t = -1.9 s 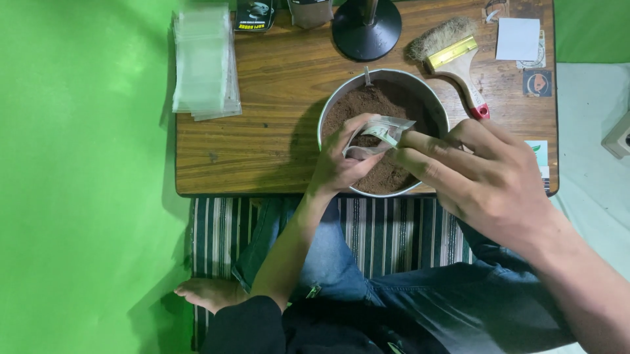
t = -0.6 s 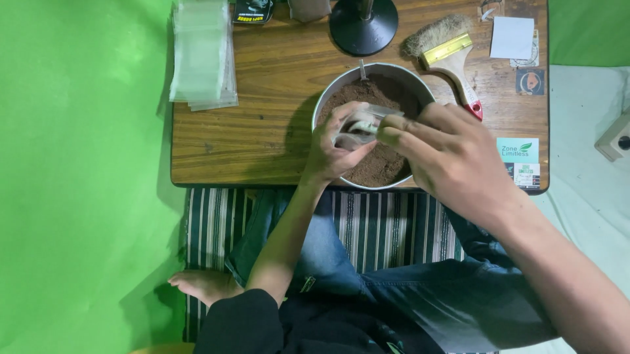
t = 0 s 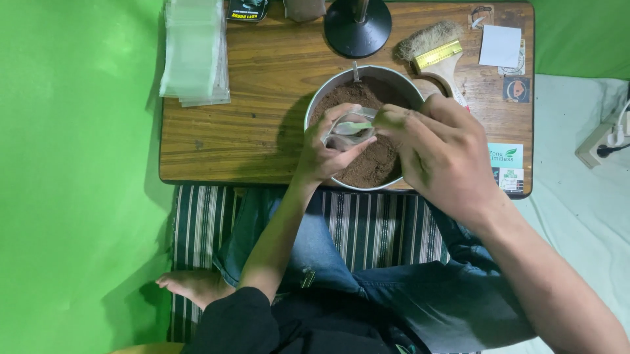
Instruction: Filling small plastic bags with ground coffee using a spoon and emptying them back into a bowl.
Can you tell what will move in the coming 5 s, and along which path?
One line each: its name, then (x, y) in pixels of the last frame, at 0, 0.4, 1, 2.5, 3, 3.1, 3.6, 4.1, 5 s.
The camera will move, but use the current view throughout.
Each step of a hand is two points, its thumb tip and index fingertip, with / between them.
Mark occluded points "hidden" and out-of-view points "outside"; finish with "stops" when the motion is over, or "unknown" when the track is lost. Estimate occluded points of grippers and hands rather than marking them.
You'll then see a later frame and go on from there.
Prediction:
clear zip pouch with ground coffee: (349, 130) (353, 133) (362, 132) (363, 142) (366, 140) (365, 138) (361, 131) (373, 119) (388, 125)
white plastic spoon: (364, 126) (359, 126) (368, 124) (368, 124) (392, 123) (412, 112) (418, 128) (445, 110) (445, 110)
left hand: (371, 143)/(352, 106) (371, 141)/(359, 110) (375, 150)/(363, 108) (377, 152)/(368, 116) (377, 150)/(369, 114) (378, 146)/(366, 111) (379, 147)/(363, 104) (393, 160)/(384, 95) (379, 154)/(375, 121)
right hand: (407, 127)/(387, 126) (401, 123)/(384, 134) (396, 144)/(383, 140) (402, 141)/(387, 137) (416, 140)/(404, 141) (449, 131)/(444, 120) (434, 123)/(429, 121) (374, 174)/(378, 139) (381, 140)/(394, 151)

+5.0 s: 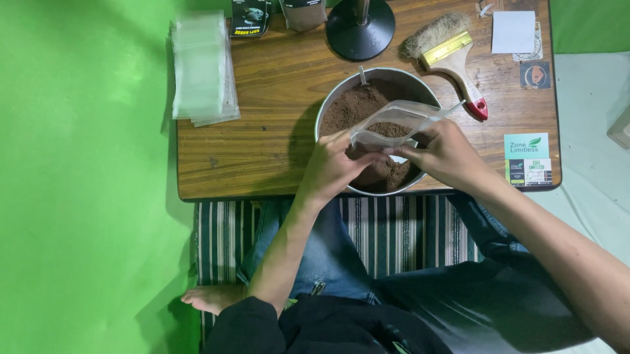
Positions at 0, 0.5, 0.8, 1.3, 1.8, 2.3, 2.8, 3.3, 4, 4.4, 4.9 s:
clear zip pouch with ground coffee: (392, 128) (380, 118) (378, 120) (366, 96) (370, 108) (373, 110) (381, 113) (386, 132) (367, 124) (374, 117) (364, 126)
left hand: (385, 158)/(378, 125) (381, 155)/(378, 149) (380, 154)/(375, 150) (386, 168)/(371, 128) (381, 169)/(373, 143) (385, 159)/(374, 128) (379, 153)/(377, 141) (380, 157)/(379, 135) (379, 147)/(375, 130) (373, 147)/(373, 138) (372, 151)/(370, 145)
right hand: (385, 144)/(399, 154) (392, 155)/(398, 150) (370, 157)/(380, 137) (385, 155)/(387, 134) (387, 156)/(386, 146) (386, 152)/(386, 136) (389, 148)/(385, 139) (384, 158)/(387, 130) (389, 150)/(383, 134) (389, 147)/(387, 133) (391, 148)/(388, 135)

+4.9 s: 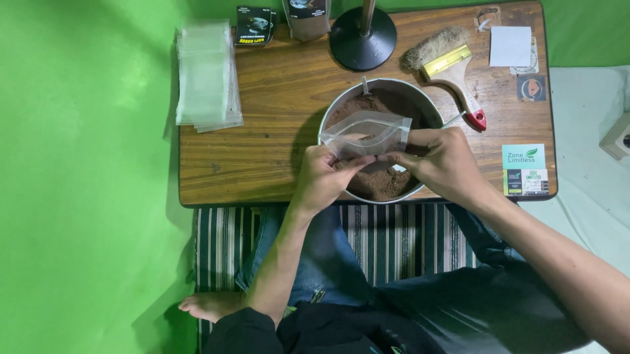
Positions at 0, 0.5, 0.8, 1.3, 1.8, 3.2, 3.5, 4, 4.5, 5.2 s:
clear zip pouch with ground coffee: (366, 136) (375, 132) (366, 127) (357, 123) (377, 139) (382, 146) (388, 124) (363, 97) (365, 108) (367, 112)
left hand: (373, 160)/(372, 154) (374, 158)/(373, 149) (378, 156)/(380, 114) (376, 146)/(364, 119) (380, 166)/(372, 159) (374, 162)/(374, 145) (383, 171)/(376, 137) (385, 155)/(368, 145) (378, 166)/(366, 157) (375, 164)/(369, 153)
right hand: (392, 157)/(389, 145) (381, 162)/(381, 144) (388, 155)/(382, 149) (382, 155)/(380, 129) (383, 161)/(384, 145) (386, 158)/(388, 157) (394, 148)/(391, 136) (384, 167)/(383, 139) (387, 164)/(386, 143) (378, 167)/(383, 133)

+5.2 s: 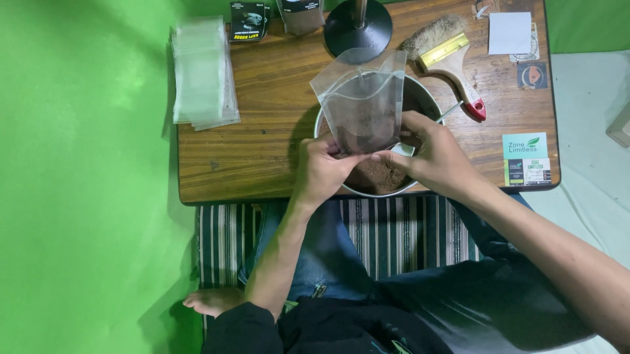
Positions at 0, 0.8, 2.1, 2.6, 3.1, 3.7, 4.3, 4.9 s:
clear zip pouch with ground coffee: (363, 103) (369, 114) (381, 125) (372, 114) (367, 116) (333, 118) (345, 119) (382, 121)
white plastic spoon: (440, 118) (440, 118) (440, 118) (440, 118) (440, 118) (425, 130) (433, 128) (492, 78)
left hand: (373, 156)/(366, 144) (376, 157)/(372, 147) (370, 157)/(365, 139) (382, 151)/(352, 102) (405, 153)/(330, 89) (357, 142)/(311, 99) (369, 139)/(316, 92) (389, 141)/(353, 92)
right hand: (376, 159)/(381, 124) (384, 155)/(376, 129) (384, 155)/(379, 139) (382, 149)/(380, 134) (382, 163)/(378, 151) (439, 114)/(443, 91) (450, 116)/(450, 103) (534, 56)/(560, 33)

